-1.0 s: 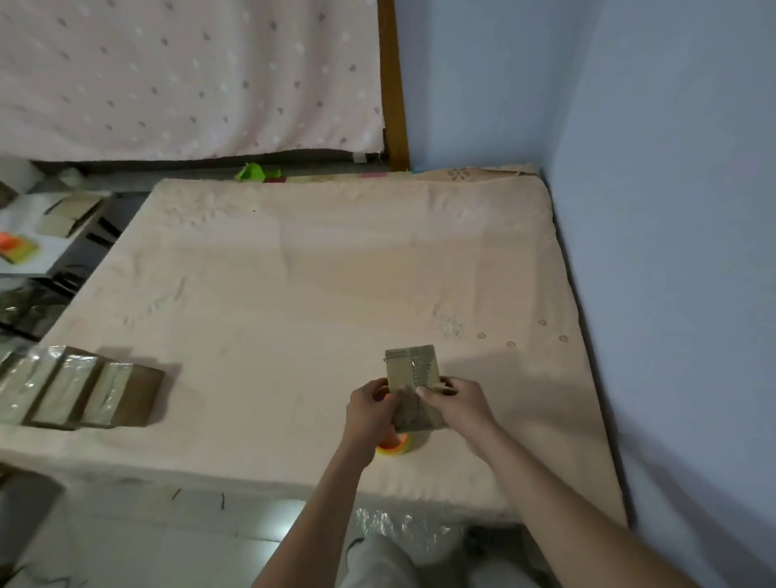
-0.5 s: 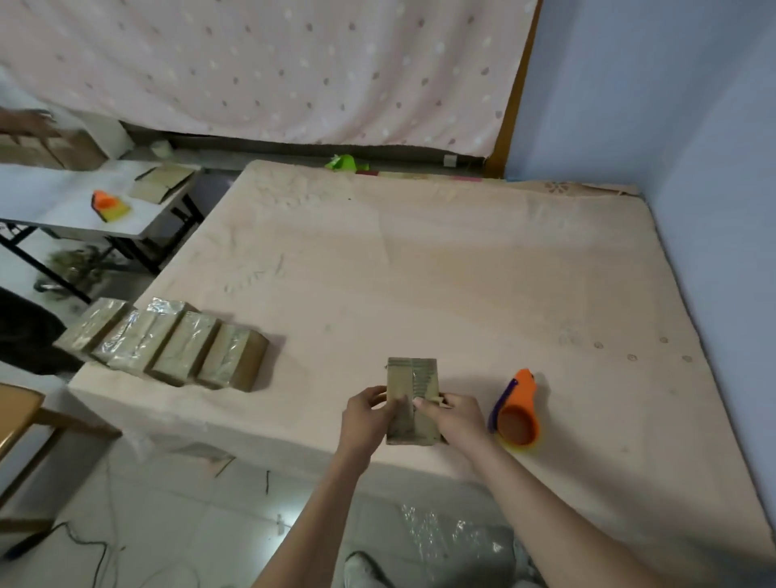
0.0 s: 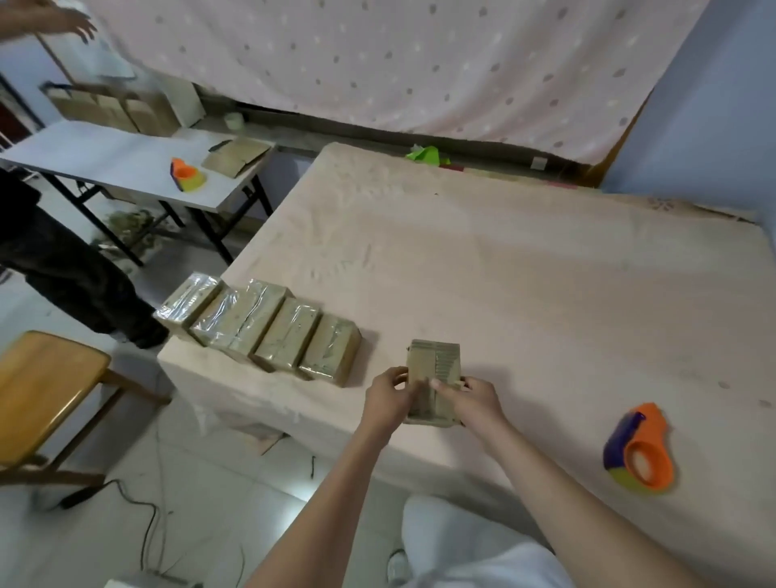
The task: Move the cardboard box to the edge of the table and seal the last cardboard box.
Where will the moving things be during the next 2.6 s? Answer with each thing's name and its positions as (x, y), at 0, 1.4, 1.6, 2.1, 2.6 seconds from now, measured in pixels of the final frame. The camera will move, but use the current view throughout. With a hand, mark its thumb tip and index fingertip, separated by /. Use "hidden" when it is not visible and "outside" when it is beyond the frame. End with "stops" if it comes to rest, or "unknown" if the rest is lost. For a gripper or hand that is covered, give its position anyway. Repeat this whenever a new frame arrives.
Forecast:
small taped cardboard box: (433, 382) (357, 356) (351, 353) (379, 344) (499, 317)
row of taped cardboard boxes: (257, 325) (257, 326) (256, 325) (287, 314) (386, 284)
left hand: (423, 376)/(415, 370) (190, 294)/(179, 299) (195, 294)/(186, 308) (225, 283)/(219, 293) (328, 252)/(320, 265)
right hand: (430, 381)/(436, 385) (353, 358)/(365, 354) (353, 359)/(362, 351) (383, 351)/(395, 345) (503, 319)/(514, 319)

